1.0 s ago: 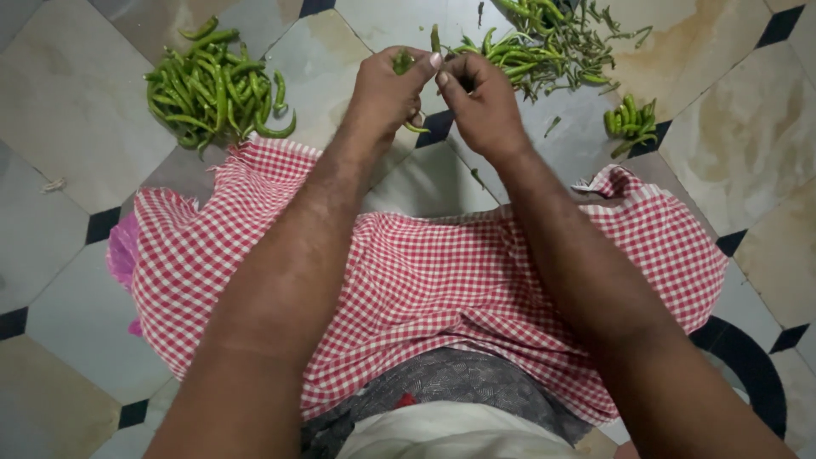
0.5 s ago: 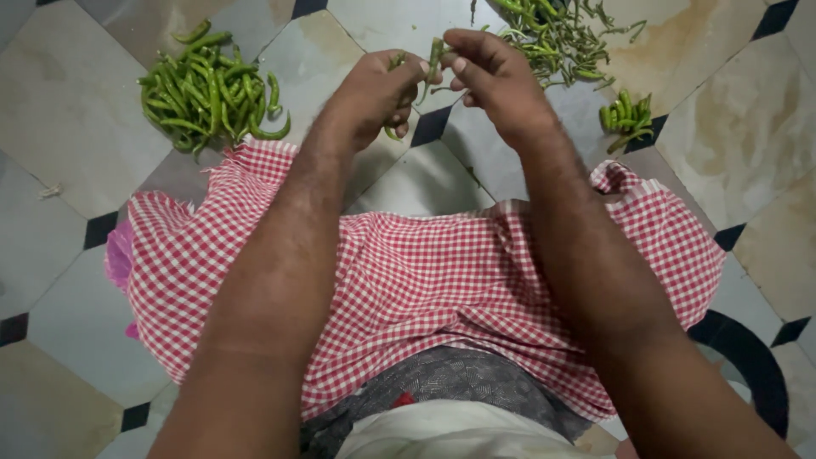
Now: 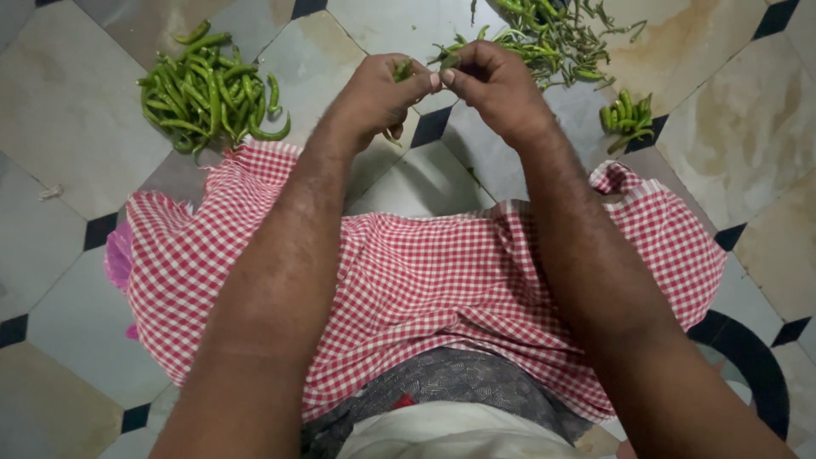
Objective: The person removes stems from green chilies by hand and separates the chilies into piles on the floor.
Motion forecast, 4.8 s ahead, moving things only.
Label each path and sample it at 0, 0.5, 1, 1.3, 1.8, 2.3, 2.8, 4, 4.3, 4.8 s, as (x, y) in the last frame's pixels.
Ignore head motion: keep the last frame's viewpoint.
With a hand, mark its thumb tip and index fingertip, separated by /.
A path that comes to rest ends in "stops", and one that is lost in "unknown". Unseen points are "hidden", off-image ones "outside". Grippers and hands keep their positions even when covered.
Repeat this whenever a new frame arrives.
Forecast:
bunch of green chilies: (403, 69) (387, 62) (407, 66) (406, 65) (398, 61) (399, 62) (398, 62) (387, 60) (381, 55) (381, 53)
short green chili: (449, 61) (431, 58) (452, 67) (442, 70) (439, 64) (437, 63) (440, 63) hidden hidden hidden
left hand: (440, 79)/(428, 90) (422, 72)/(416, 74) (427, 77)/(422, 68) (425, 72)/(418, 69) (421, 66)/(415, 65) (429, 67)/(418, 66) (426, 65)/(421, 64) (419, 57)/(410, 68) (414, 55)/(407, 61) (415, 51)/(409, 55)
right hand: (448, 76)/(447, 70) (446, 53)/(448, 65) (447, 79)/(448, 50) (442, 81)/(441, 64) (445, 75)/(444, 59) (447, 69)/(445, 62) (448, 67)/(446, 60) outside outside (525, 72)/(522, 58)

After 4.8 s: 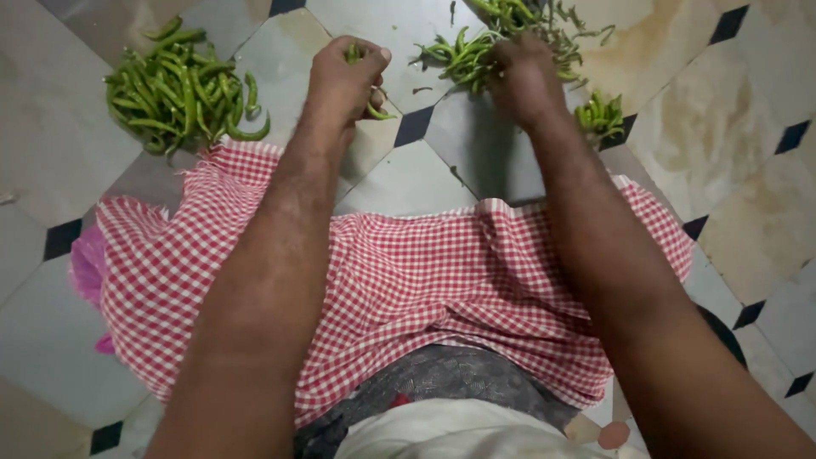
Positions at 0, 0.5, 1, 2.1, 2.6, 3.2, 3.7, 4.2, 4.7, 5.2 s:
bunch of green chilies: (354, 55) (355, 59) (391, 69) (418, 88) (414, 76) (418, 86) (417, 82) (428, 101) (425, 102) (409, 105)
slender green chili: hidden (463, 88) (436, 84) (441, 91) (442, 81) (438, 89) (439, 89) (448, 103) (454, 102) hidden
left hand: (388, 53)/(382, 57) (392, 62)/(384, 65) (426, 69)/(420, 81) (445, 102)/(438, 84) (448, 96)/(437, 90) (444, 96)/(427, 99) (447, 91)/(437, 103) (449, 117)/(441, 105) (454, 110)/(454, 96) (430, 116)/(411, 119)
right hand: (494, 75)/(490, 62) (479, 72)/(483, 58) (440, 94)/(440, 71) (457, 88)/(451, 92) (456, 76)/(454, 78) (452, 88)/(457, 84) (454, 87)/(458, 85) (462, 99)/(457, 108) (474, 92)/(464, 102) (435, 110)/(443, 104)

